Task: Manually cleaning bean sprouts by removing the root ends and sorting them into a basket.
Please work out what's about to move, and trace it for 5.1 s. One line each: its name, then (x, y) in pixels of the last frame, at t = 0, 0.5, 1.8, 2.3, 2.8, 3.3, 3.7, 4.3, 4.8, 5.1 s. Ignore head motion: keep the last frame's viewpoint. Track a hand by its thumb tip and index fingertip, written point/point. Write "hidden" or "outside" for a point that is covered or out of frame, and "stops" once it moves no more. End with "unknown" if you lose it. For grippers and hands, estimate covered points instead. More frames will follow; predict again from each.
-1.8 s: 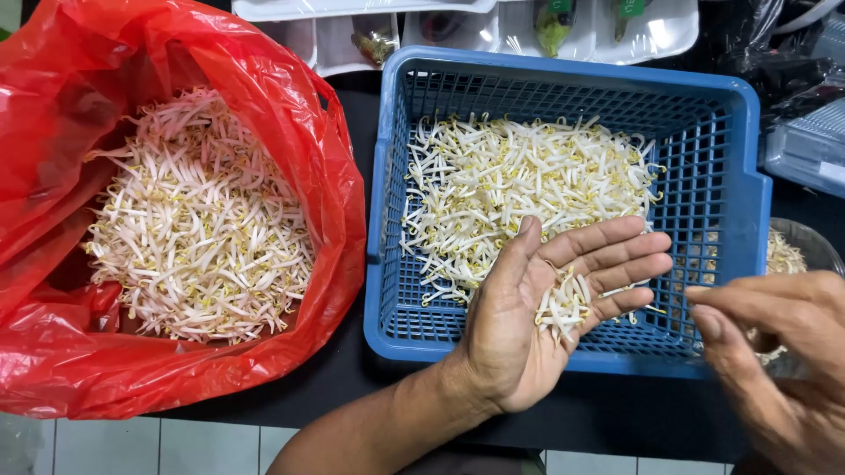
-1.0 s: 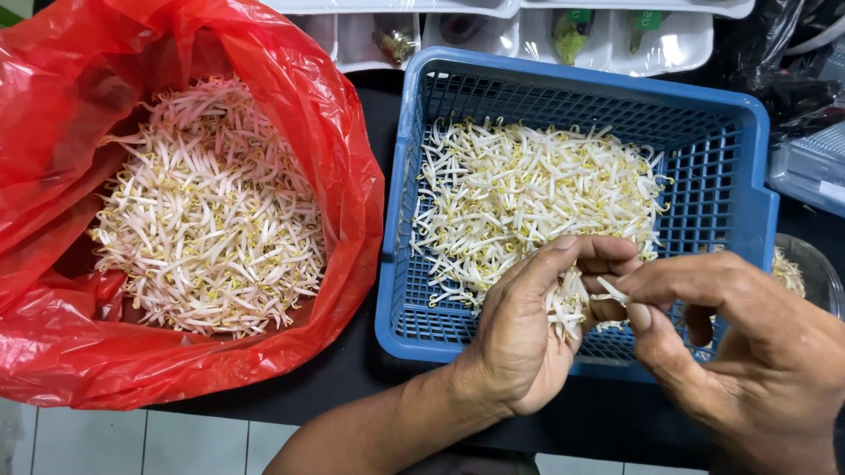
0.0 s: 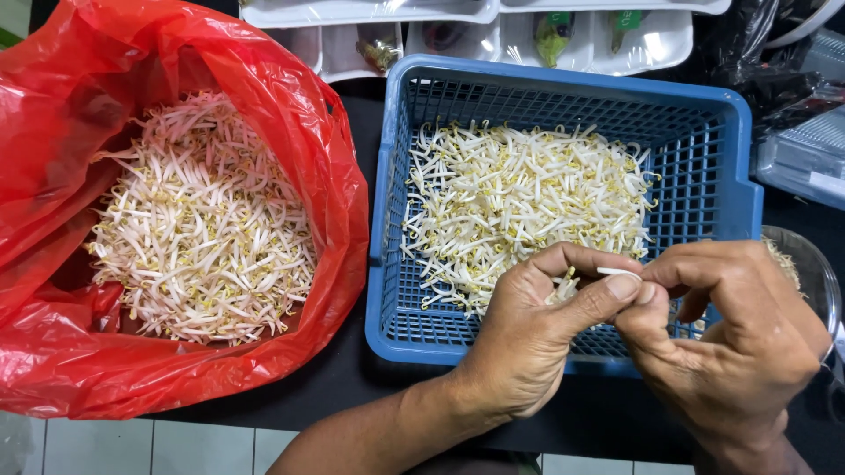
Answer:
handful of bean sprouts: (562, 288) (556, 300) (557, 297) (556, 294) (556, 276) (563, 283) (555, 298) (554, 292) (543, 292) (543, 285)
left hand: (630, 285)/(631, 269) (539, 220)/(615, 249) (558, 233)/(621, 214) (552, 231)/(612, 213) (620, 273)/(627, 252) (631, 281)/(625, 271) (568, 220)/(583, 245) (513, 204)/(619, 212) (510, 214)/(606, 197) (512, 206)/(599, 185)
right hand: (645, 267)/(652, 286) (789, 301)/(794, 306) (618, 302)/(614, 290) (602, 296)/(607, 286) (635, 281)/(644, 287) (642, 263)/(647, 288) (782, 298)/(779, 303) (790, 297)/(785, 289) (573, 282)/(588, 275) (568, 278)/(576, 254)

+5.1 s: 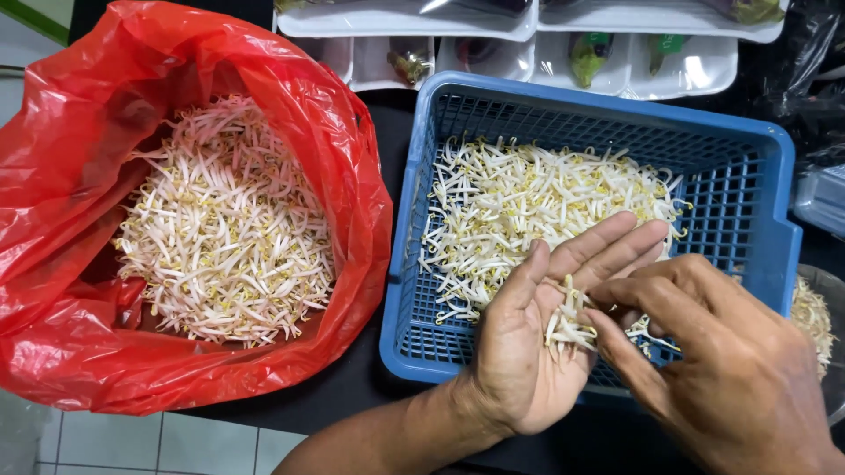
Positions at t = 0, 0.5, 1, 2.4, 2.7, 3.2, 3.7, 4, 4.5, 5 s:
handful of bean sprouts: (569, 321) (556, 320) (553, 321) (550, 301) (553, 300) (565, 320) (576, 330) (577, 336) (567, 324) (559, 317)
single bean sprout: hidden hidden (603, 310) (596, 271) (601, 273) hidden hidden hidden hidden hidden
left hand: (543, 238)/(634, 220) (537, 241)/(629, 224) (551, 256)/(612, 253) (619, 290)/(617, 271) (619, 291)/(617, 278) (566, 245)/(601, 275) (536, 235)/(660, 246) (536, 235)/(663, 246) (535, 243)/(629, 248) (542, 250)/(611, 249)
right hand: (595, 314)/(605, 291) (575, 328)/(584, 298) (632, 324)/(609, 285) (634, 279)/(645, 291) (654, 289)/(655, 308) (820, 358)/(814, 357) (808, 356)/(808, 344) (603, 317)/(612, 309) (599, 297)/(609, 292) (592, 317)/(578, 296)

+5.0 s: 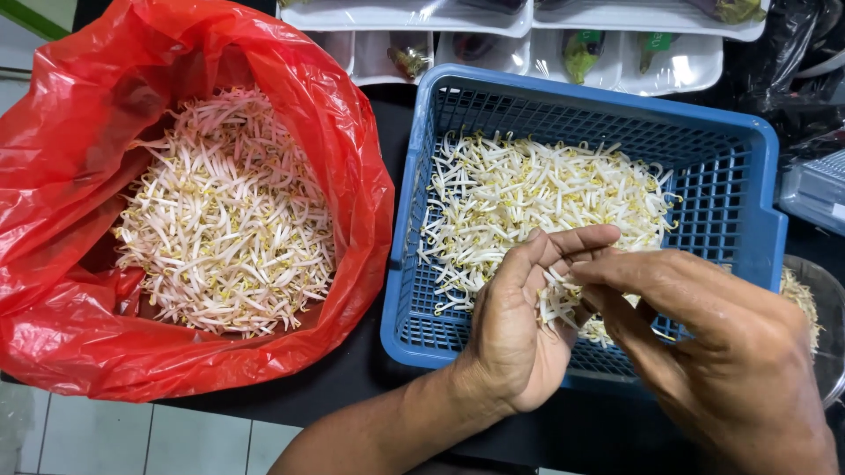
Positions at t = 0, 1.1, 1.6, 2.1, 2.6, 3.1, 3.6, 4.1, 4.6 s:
handful of bean sprouts: (558, 300) (545, 276) (555, 280) (561, 305) (578, 312) (566, 311) (558, 280) (561, 290) (563, 300)
single bean sprout: hidden hidden hidden hidden hidden (583, 297) (610, 250) (598, 245) hidden
left hand: (542, 235)/(608, 233) (603, 262)/(597, 242) (611, 263)/(609, 252) (536, 228)/(616, 242) (602, 263)/(626, 223) (593, 259)/(615, 222) (615, 274)/(615, 252) (601, 260)/(599, 255) (527, 222)/(612, 251)
right hand: (592, 294)/(578, 274) (646, 266)/(646, 246) (642, 254)/(650, 266) (793, 350)/(811, 335) (603, 333)/(620, 303) (586, 304)/(595, 290) (638, 259)/(633, 255) (688, 275)/(676, 290) (837, 350)/(828, 340)

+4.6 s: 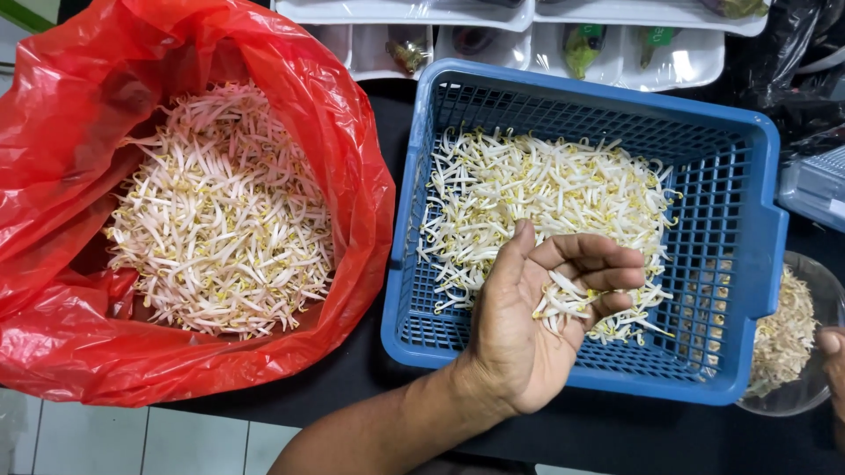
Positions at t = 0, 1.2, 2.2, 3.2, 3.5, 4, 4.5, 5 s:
handful of bean sprouts: (562, 301) (564, 305) (546, 281) (564, 301) (561, 298) (559, 316) (551, 308) (541, 286)
single bean sprout: hidden (599, 304) (605, 250) hidden hidden hidden hidden hidden
left hand: (526, 221)/(612, 251) (566, 242)/(619, 251) (614, 265)/(614, 254) (565, 236)/(593, 264) (533, 224)/(630, 230) (505, 217)/(639, 227) (571, 274)/(605, 251) (600, 271)/(598, 256)
right hand: (830, 344)/(821, 334) (604, 313)/(612, 287) (627, 261)/(639, 250) (790, 349)/(808, 386) (826, 336)/(829, 316) (574, 296)/(582, 273) (615, 268)/(623, 263) (621, 260)/(624, 254)

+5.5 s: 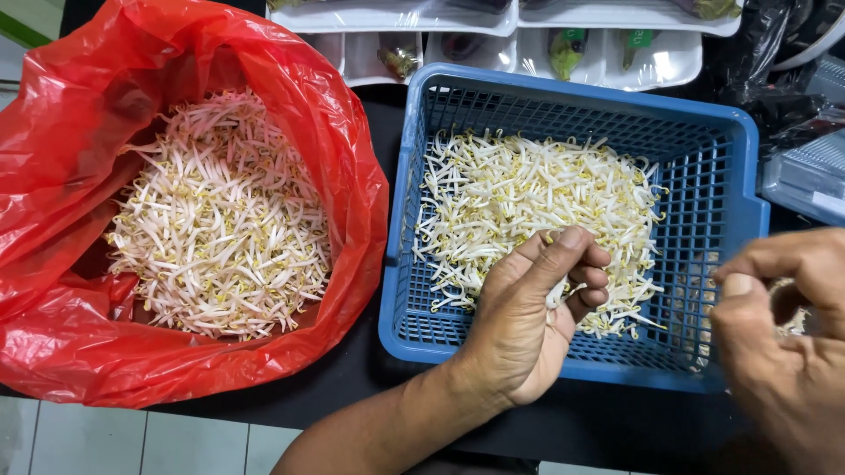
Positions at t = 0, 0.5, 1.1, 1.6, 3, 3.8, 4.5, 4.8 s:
single bean sprout: hidden hidden hidden (553, 277) (586, 235) hidden hidden hidden
left hand: (576, 235)/(585, 248) (515, 212)/(629, 220) (505, 212)/(633, 214) (509, 212)/(614, 218) (590, 250)/(591, 236) (542, 225)/(590, 249) (519, 214)/(634, 224) (521, 216)/(626, 226)
right hand: (740, 269)/(727, 281) (805, 338)/(806, 340) (615, 321)/(614, 284) (563, 290)/(567, 269) (625, 245)/(622, 243) (787, 313)/(783, 346) (570, 298)/(557, 284) (577, 306)/(578, 286)

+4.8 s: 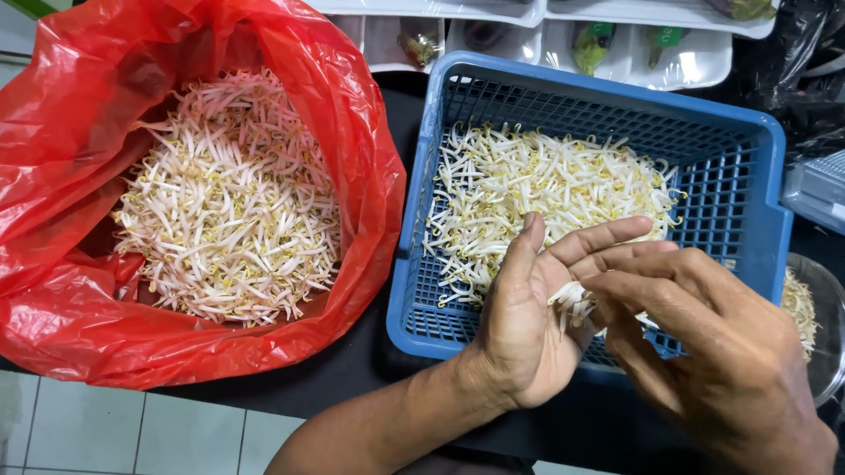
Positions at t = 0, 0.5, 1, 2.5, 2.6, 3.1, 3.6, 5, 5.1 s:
handful of bean sprouts: (573, 302) (580, 306) (564, 282) (575, 302) (578, 302) (571, 303) hidden (583, 291) (584, 291)
single bean sprout: hidden (642, 291) (631, 245) hidden hidden hidden hidden hidden hidden
single bean sprout: hidden hidden hidden (582, 331) (583, 330) (580, 328) (632, 262) (644, 265) (644, 267)
left hand: (539, 214)/(647, 229) (600, 253)/(646, 257) (624, 263)/(626, 249) (534, 210)/(650, 226) (533, 208)/(649, 225) (533, 211)/(645, 223) (630, 265)/(651, 254) (656, 284)/(644, 270) (654, 285)/(644, 272)
right hand: (594, 308)/(596, 287) (660, 278)/(673, 263) (648, 250)/(655, 248) (771, 357)/(785, 333) (703, 372)/(712, 324) (607, 333)/(607, 307) (651, 283)/(664, 292) (666, 274)/(679, 282) (669, 272)/(677, 288)

